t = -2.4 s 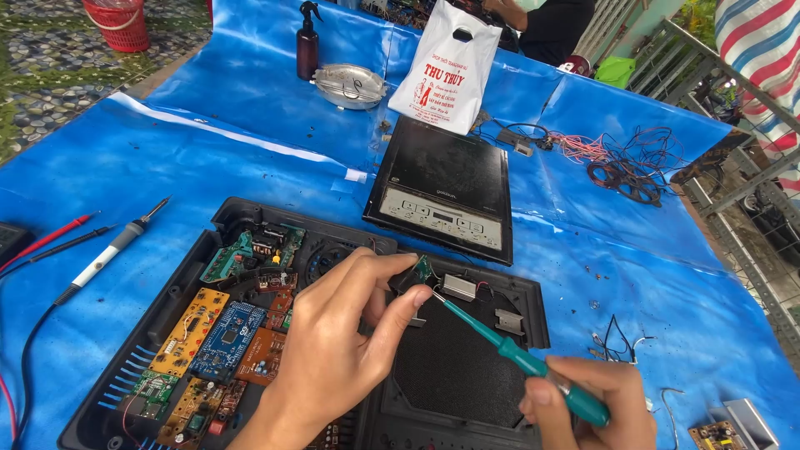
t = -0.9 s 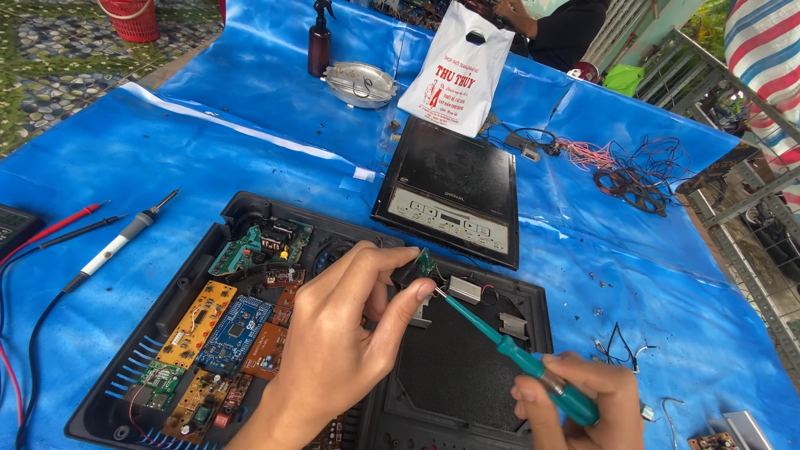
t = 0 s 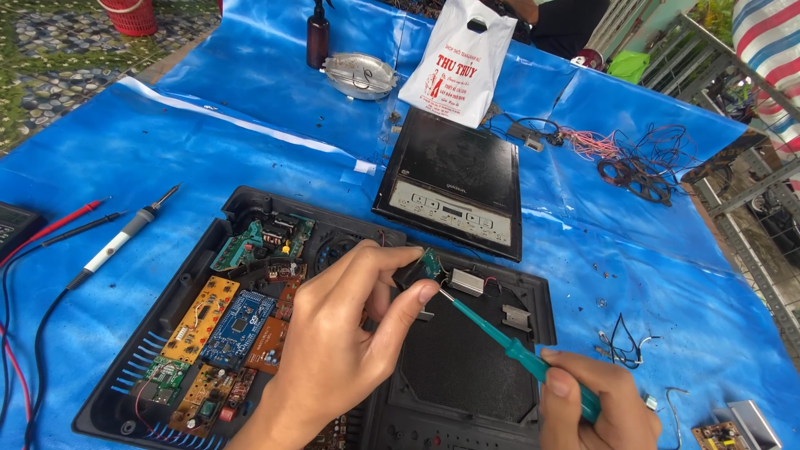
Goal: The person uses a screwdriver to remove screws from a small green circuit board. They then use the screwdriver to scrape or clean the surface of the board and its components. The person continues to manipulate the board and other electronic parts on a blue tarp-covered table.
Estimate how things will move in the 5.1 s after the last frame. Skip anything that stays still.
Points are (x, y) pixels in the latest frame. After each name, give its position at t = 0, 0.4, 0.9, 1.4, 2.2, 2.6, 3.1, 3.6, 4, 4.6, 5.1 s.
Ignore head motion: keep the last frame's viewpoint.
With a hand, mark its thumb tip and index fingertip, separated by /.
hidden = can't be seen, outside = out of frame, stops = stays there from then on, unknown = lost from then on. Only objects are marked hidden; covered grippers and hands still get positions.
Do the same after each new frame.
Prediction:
teal screwdriver: (522, 356) (496, 357) (525, 362) (585, 384) (598, 396) (586, 387) (702, 407) (532, 325) (528, 352) (498, 367) (488, 364)
small green circuit board with black connector: (426, 265) (428, 296) (448, 300) (460, 300) (458, 294) (465, 292) (486, 338) (454, 349) (455, 358) stops
left hand: (426, 287)/(419, 258) (437, 310)/(431, 290) (451, 323)/(431, 288) (466, 336)/(442, 290) (464, 325)/(436, 287) (463, 322)/(448, 285) (481, 340)/(489, 312) (446, 346)/(445, 336) (445, 360)/(446, 347) stops
right hand: (559, 360)/(549, 352) (490, 375)/(523, 362) (524, 381)/(556, 364) (593, 394)/(640, 399) (648, 430)/(644, 403) (611, 405)/(622, 382) (711, 386)/(703, 372) (577, 294)/(542, 320) (563, 327)/(542, 363) (523, 349)/(506, 382) (514, 343)/(497, 376)

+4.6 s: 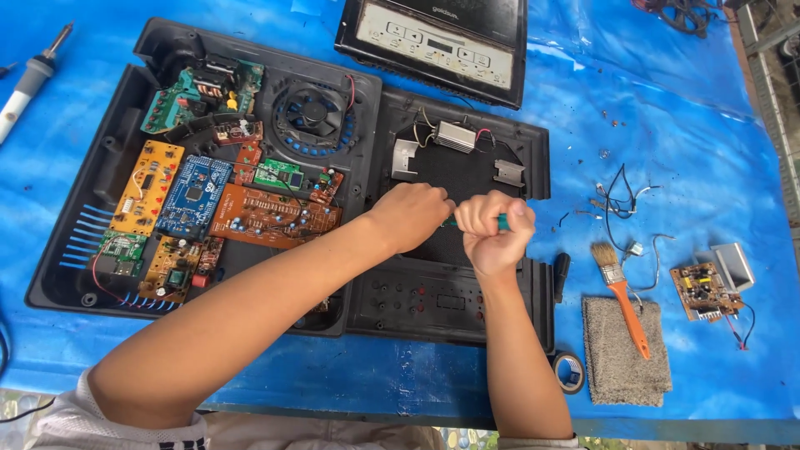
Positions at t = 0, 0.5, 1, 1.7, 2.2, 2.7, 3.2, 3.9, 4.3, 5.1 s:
teal screwdriver: (488, 221) (476, 219) (484, 221) (483, 219) (494, 230) (511, 330) (577, 247) (601, 234) (592, 255) (567, 320)
small green circuit board with black connector: (446, 221) (444, 222) (447, 221) (445, 223) (445, 225) hidden hidden outside (495, 319) (478, 261)
left hand: (432, 215)/(435, 211) (429, 213)/(437, 210) (430, 213)/(441, 210) (430, 217)/(439, 212) (428, 215)/(442, 211) (438, 228)/(450, 219) (413, 245)/(420, 242) outside (453, 420)/(481, 313) (459, 344)/(485, 251)
right hand: (517, 199)/(495, 235) (507, 195)/(486, 231) (521, 194)/(494, 231) (515, 195)/(488, 233) (539, 210)/(505, 237) (647, 430)/(551, 361) (607, 265)/(583, 264) (639, 209)/(608, 206) (590, 331)/(535, 239) (490, 273)/(540, 193)

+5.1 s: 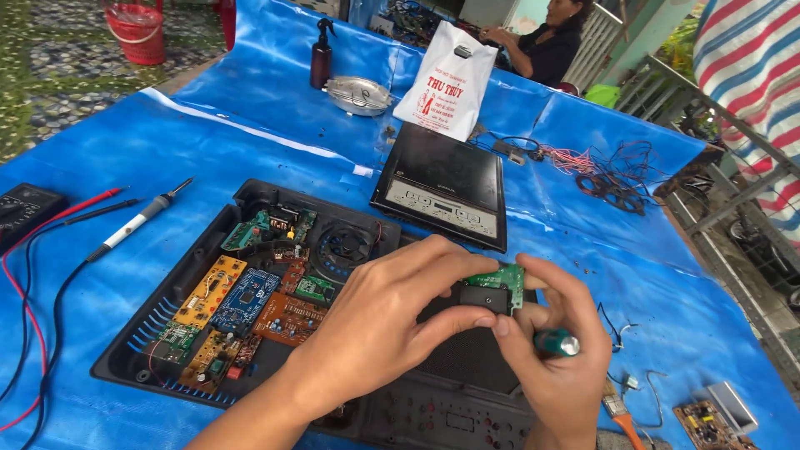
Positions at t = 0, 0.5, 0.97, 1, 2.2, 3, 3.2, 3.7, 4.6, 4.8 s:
teal screwdriver: (555, 342) (533, 331) (529, 326) (528, 325) (553, 323) (549, 327) (550, 328) (549, 334) (540, 335) (542, 332)
small green circuit board with black connector: (494, 289) (498, 264) (488, 262) (488, 263) (497, 288) (495, 283) (501, 279) (499, 283) (493, 287) (493, 280)
left hand: (489, 315)/(498, 263) (475, 293)/(483, 256) (469, 285)/(468, 272) (469, 286)/(467, 274) (483, 301)/(478, 275) (478, 299)/(471, 268) (468, 286)/(462, 276) (467, 285)/(458, 275) (457, 277)/(454, 280) (458, 276)/(459, 278)
right hand: (501, 314)/(525, 260) (497, 295)/(493, 262) (495, 293)/(492, 271) (495, 293)/(491, 272) (510, 297)/(518, 287) (507, 295)/(511, 294) (508, 294)/(513, 299) (497, 304)/(507, 307) (484, 311)/(500, 302) (492, 299)/(503, 311)

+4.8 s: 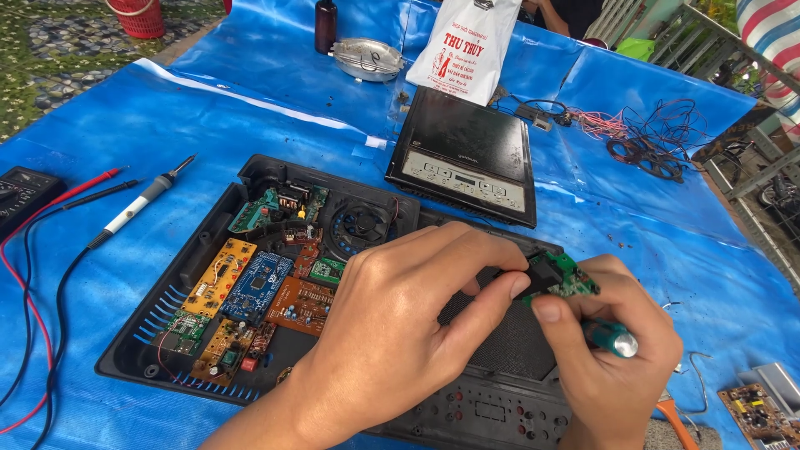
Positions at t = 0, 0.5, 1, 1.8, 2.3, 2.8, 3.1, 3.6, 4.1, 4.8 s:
teal screwdriver: (610, 337) (611, 325) (610, 325) (582, 335) (616, 348) (651, 355) (679, 346) (534, 412) (489, 449) outside
small green circuit board with black connector: (552, 276) (549, 261) (535, 271) (526, 282) (551, 283) (563, 310) (483, 399) outside outside outside
left hand: (517, 278)/(517, 279) (518, 290)/(526, 227) (513, 287)/(523, 257) (509, 302)/(504, 276) (536, 305)/(519, 289) (536, 327)/(548, 298) (478, 392)/(501, 384) outside outside outside
right hand: (544, 295)/(556, 309) (553, 281)/(565, 294) (550, 284)/(564, 244) (529, 282)/(532, 249) (563, 294)/(575, 287) (562, 319)/(576, 287) (751, 355)/(657, 305) (574, 403)/(535, 419) (543, 424)/(503, 445) outside

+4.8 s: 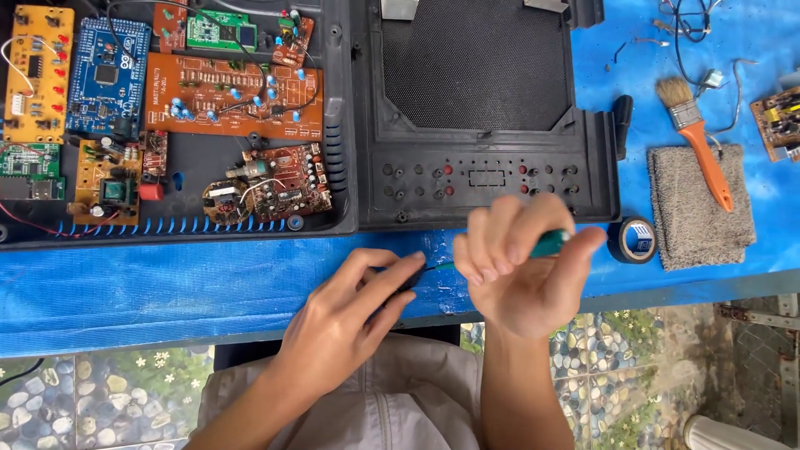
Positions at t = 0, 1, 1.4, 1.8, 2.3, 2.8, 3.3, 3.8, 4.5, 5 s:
teal screwdriver: (506, 251) (476, 313) (471, 313) (476, 316) (471, 314) (478, 312) (473, 307) (477, 307) (508, 265) (500, 271)
small green circuit board with black connector: (402, 275) (411, 261) stops
left hand: (409, 296)/(418, 258) (398, 277)/(412, 251) (396, 277)/(409, 253) (394, 277)/(409, 252) (395, 278)/(409, 252) (395, 277)/(407, 253) (394, 276)/(408, 252) (395, 276)/(407, 252) stops
right hand: (589, 235)/(512, 265) (533, 328)/(496, 352) (532, 319)/(495, 346) (538, 324)/(501, 352) (535, 322)/(497, 349) (554, 326)/(506, 352) (545, 313)/(500, 342) (548, 312)/(500, 342) (598, 247)/(553, 258) (547, 260)/(525, 268)

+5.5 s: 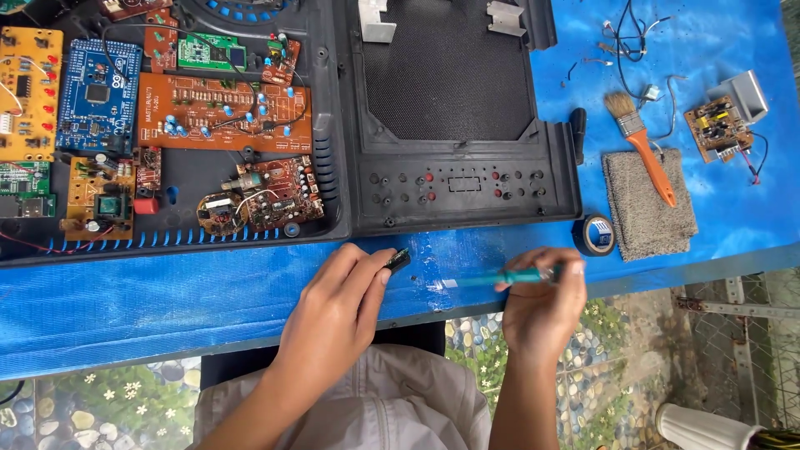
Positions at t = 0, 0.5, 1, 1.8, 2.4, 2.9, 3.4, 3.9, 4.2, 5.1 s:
teal screwdriver: (506, 278) (442, 306) (428, 289) (599, 254) (525, 307) (480, 320) (468, 319) (465, 318) (469, 315) (502, 297)
right hand: (571, 263)/(538, 267) (419, 298)/(416, 277) (423, 287)/(425, 278) (568, 230)/(577, 257) (506, 272)/(466, 274) (444, 290)/(425, 303) (431, 286)/(417, 299) (421, 285)/(413, 303) (427, 282)/(411, 298) (507, 277)/(444, 294)

